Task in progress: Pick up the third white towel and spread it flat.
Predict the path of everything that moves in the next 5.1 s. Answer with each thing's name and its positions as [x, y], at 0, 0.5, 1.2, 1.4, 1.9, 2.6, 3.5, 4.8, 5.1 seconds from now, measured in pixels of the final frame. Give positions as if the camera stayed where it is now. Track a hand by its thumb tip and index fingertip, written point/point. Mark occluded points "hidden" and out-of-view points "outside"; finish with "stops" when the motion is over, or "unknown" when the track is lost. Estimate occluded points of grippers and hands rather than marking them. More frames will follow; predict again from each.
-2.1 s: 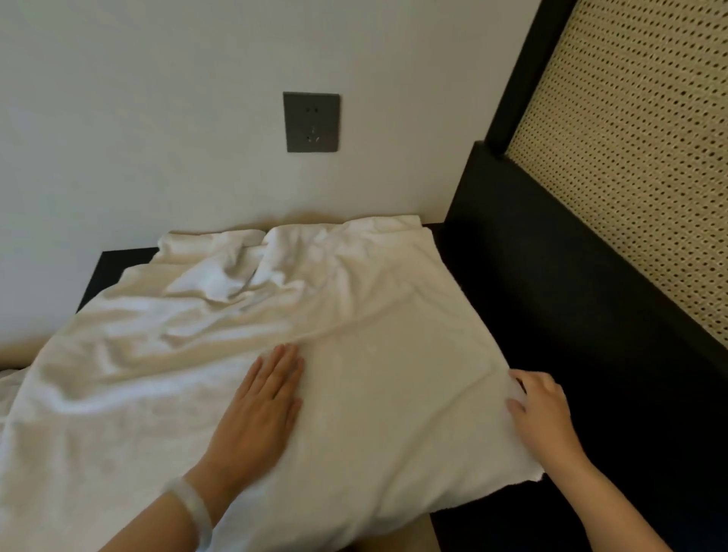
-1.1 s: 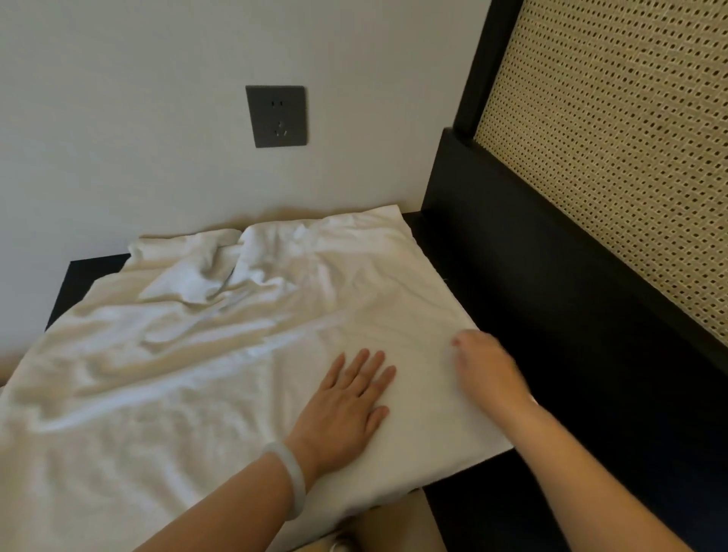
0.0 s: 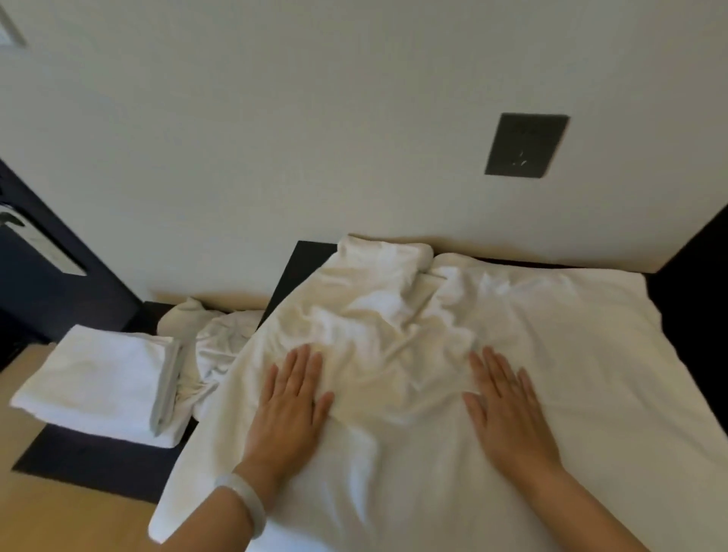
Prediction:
white towel: [455, 398] [438, 390] [439, 356] [432, 346] [412, 348] [419, 361] [416, 379] [430, 396] [430, 367]
left hand: [326, 389]/[314, 352] [273, 371]/[268, 343] [331, 240]/[332, 245] [321, 233]/[319, 237] [268, 205]/[274, 202] [274, 238]/[284, 229] [329, 309]/[322, 300] [413, 323]/[400, 296] [461, 284]/[454, 266]
right hand: [470, 388]/[476, 363] [469, 367]/[470, 368] [428, 289]/[436, 278] [443, 287]/[445, 273] [444, 213]/[441, 214] [442, 251]/[438, 243] [453, 312]/[474, 299] [574, 331]/[569, 330] [622, 289]/[637, 310]

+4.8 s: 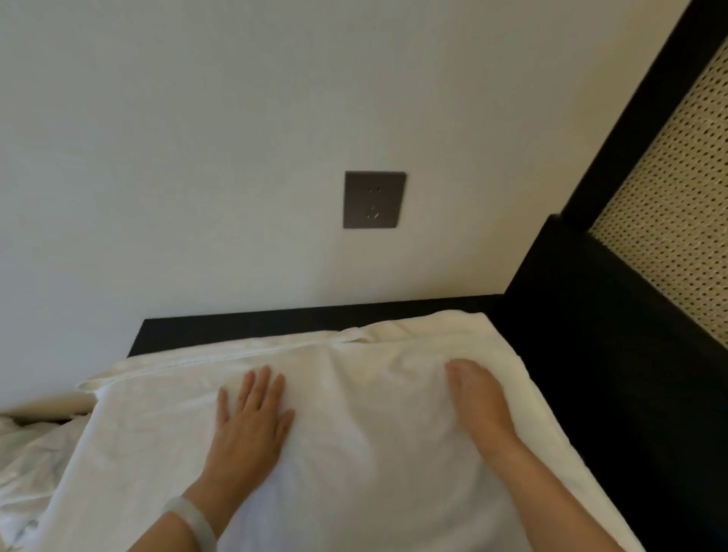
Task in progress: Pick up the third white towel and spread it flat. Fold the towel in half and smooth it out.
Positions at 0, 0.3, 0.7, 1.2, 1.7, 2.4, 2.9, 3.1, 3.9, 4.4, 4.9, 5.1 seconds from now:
white towel: [324, 484] [324, 440] [322, 421] [324, 427] [317, 427] [327, 420] [326, 411] [331, 407] [336, 406] [337, 409] [334, 414] [333, 418]
left hand: [292, 402]/[278, 367] [343, 339]/[334, 319] [376, 346]/[370, 328] [397, 366]/[437, 346] [392, 370]/[421, 344] [412, 347]/[420, 322] [400, 325]/[396, 321] [382, 312]/[376, 317] [354, 323]/[347, 318] [335, 318]/[322, 321] [392, 361]/[388, 340] [394, 348]/[392, 332]
right hand: [450, 369]/[447, 367] [482, 316]/[497, 330] [453, 336]/[454, 323] [455, 407]/[454, 405] [469, 325]/[479, 325] [460, 344]/[456, 334] [485, 305]/[487, 306] [479, 299]/[484, 307] [464, 309]/[465, 309] [479, 294]/[486, 300] [504, 335]/[506, 338] [513, 359]/[523, 360]

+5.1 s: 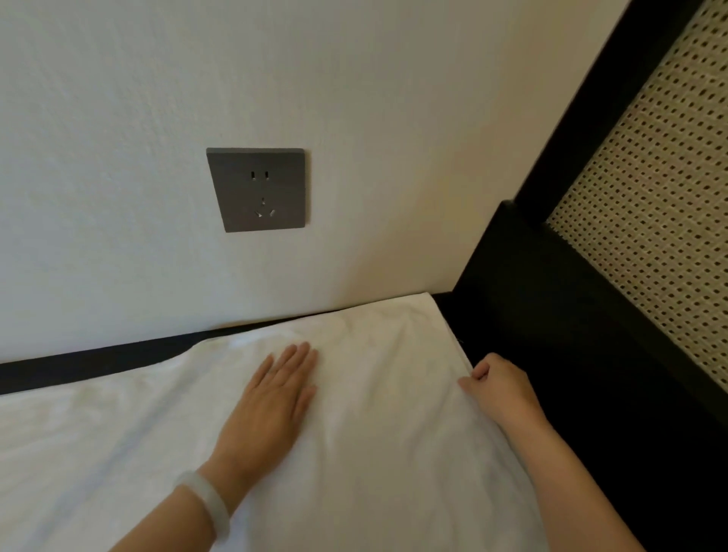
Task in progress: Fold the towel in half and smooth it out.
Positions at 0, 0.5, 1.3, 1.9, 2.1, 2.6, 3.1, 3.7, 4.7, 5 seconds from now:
white towel: [233, 489] [232, 506] [243, 493] [243, 504] [246, 508] [235, 511] [239, 512] [231, 507] [252, 492] [237, 503]
left hand: [313, 386]/[315, 357] [306, 384]/[310, 352] [344, 406]/[332, 366] [224, 384]/[237, 351] [194, 356]/[196, 342] [170, 374]/[141, 371] [165, 375]/[153, 350] [71, 414]/[107, 386] outside [152, 427]/[150, 398]
right hand: [462, 377]/[473, 378] [477, 370]/[480, 379] [373, 362]/[380, 323] [332, 351]/[349, 318] [331, 351]/[347, 317] [331, 351]/[348, 316] [331, 350]/[347, 317] [169, 427]/[190, 393] [168, 424]/[184, 378] [170, 427]/[186, 386]

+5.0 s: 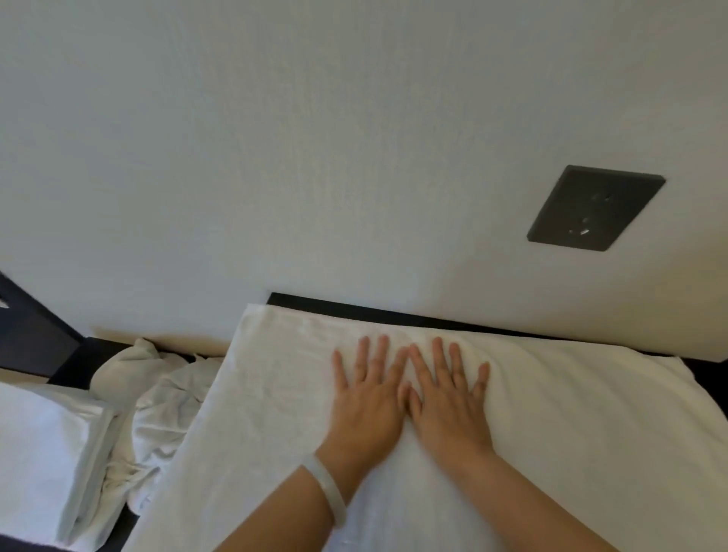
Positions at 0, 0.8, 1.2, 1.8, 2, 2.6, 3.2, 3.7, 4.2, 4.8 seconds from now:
white towel: [455, 484] [437, 495] [438, 496] [433, 496] [433, 509] [424, 547] outside outside outside [452, 547]
left hand: [400, 386]/[391, 360] [497, 408]/[495, 370] [495, 405]/[493, 366] [613, 540]/[620, 490] [606, 547]/[616, 494] [616, 550]/[618, 492] outside/[635, 494] outside/[568, 500] [397, 504]/[404, 453] [380, 499]/[377, 444]
right hand: [407, 391]/[414, 361] [663, 388]/[683, 362] [675, 395]/[702, 371] outside outside outside outside outside/[689, 542] [449, 488]/[462, 452] [400, 445]/[415, 414]

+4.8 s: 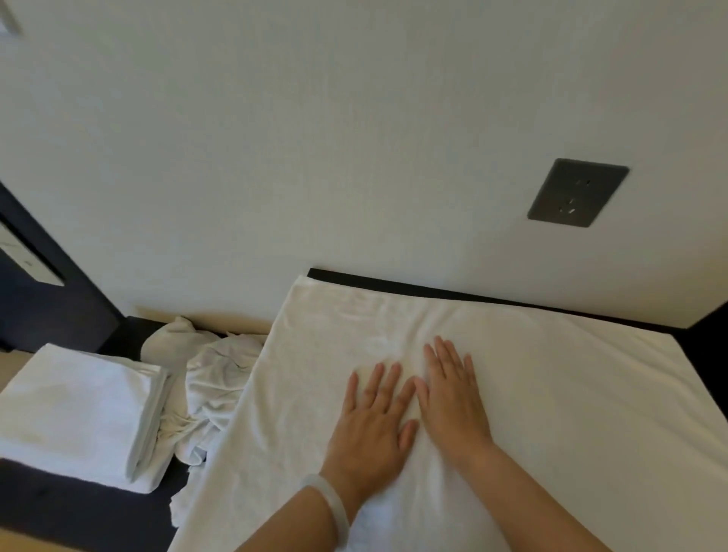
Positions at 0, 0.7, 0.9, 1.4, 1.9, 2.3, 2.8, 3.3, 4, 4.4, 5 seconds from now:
white towel: [466, 455] [459, 433] [460, 433] [460, 461] [465, 497] [470, 470] [477, 417] [481, 433] [477, 444] [483, 439] [482, 409]
left hand: [409, 420]/[404, 382] [354, 313]/[348, 290] [346, 306]/[333, 286] [392, 398]/[379, 369] [401, 435]/[385, 393] [380, 430]/[362, 377] [426, 362]/[412, 335] [425, 433]/[412, 397] [354, 464]/[354, 419] [380, 479]/[368, 431] [464, 445]/[455, 402]
right hand: [424, 381]/[434, 362] [408, 366]/[422, 333] [410, 366]/[423, 333] [416, 365]/[423, 331] [563, 446]/[575, 404] [588, 470]/[605, 425] [526, 368]/[542, 342] [520, 429]/[534, 409] [438, 460]/[446, 432] [539, 489]/[557, 442] [502, 430]/[507, 388]

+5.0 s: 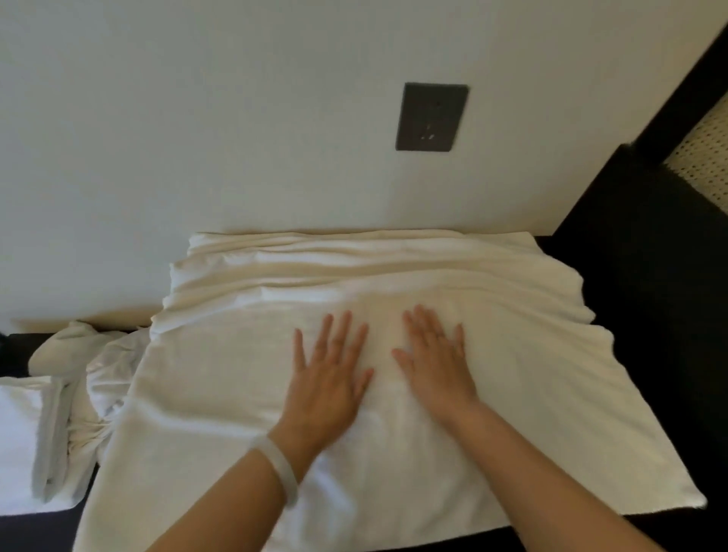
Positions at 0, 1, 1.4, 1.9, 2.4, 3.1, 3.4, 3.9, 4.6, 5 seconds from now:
white towel: [381, 336] [370, 338] [375, 337] [393, 351] [381, 358] [374, 366] [387, 357] [365, 343] [391, 343] [396, 336]
left hand: [366, 370]/[359, 336] [413, 380]/[412, 344] [422, 380]/[416, 343] [338, 442]/[331, 392] [157, 468]/[144, 416] [107, 479]/[81, 510] [308, 415]/[286, 397] [466, 439]/[460, 400] [640, 450]/[637, 458] [632, 443]/[633, 456]
right hand: [396, 349]/[405, 314] [594, 402]/[595, 363] [638, 426]/[649, 387] [474, 410]/[482, 364] [354, 413]/[355, 371] [353, 414]/[355, 374] [359, 413]/[361, 368] [654, 468]/[671, 428] outside/[718, 468] [697, 490]/[715, 507]

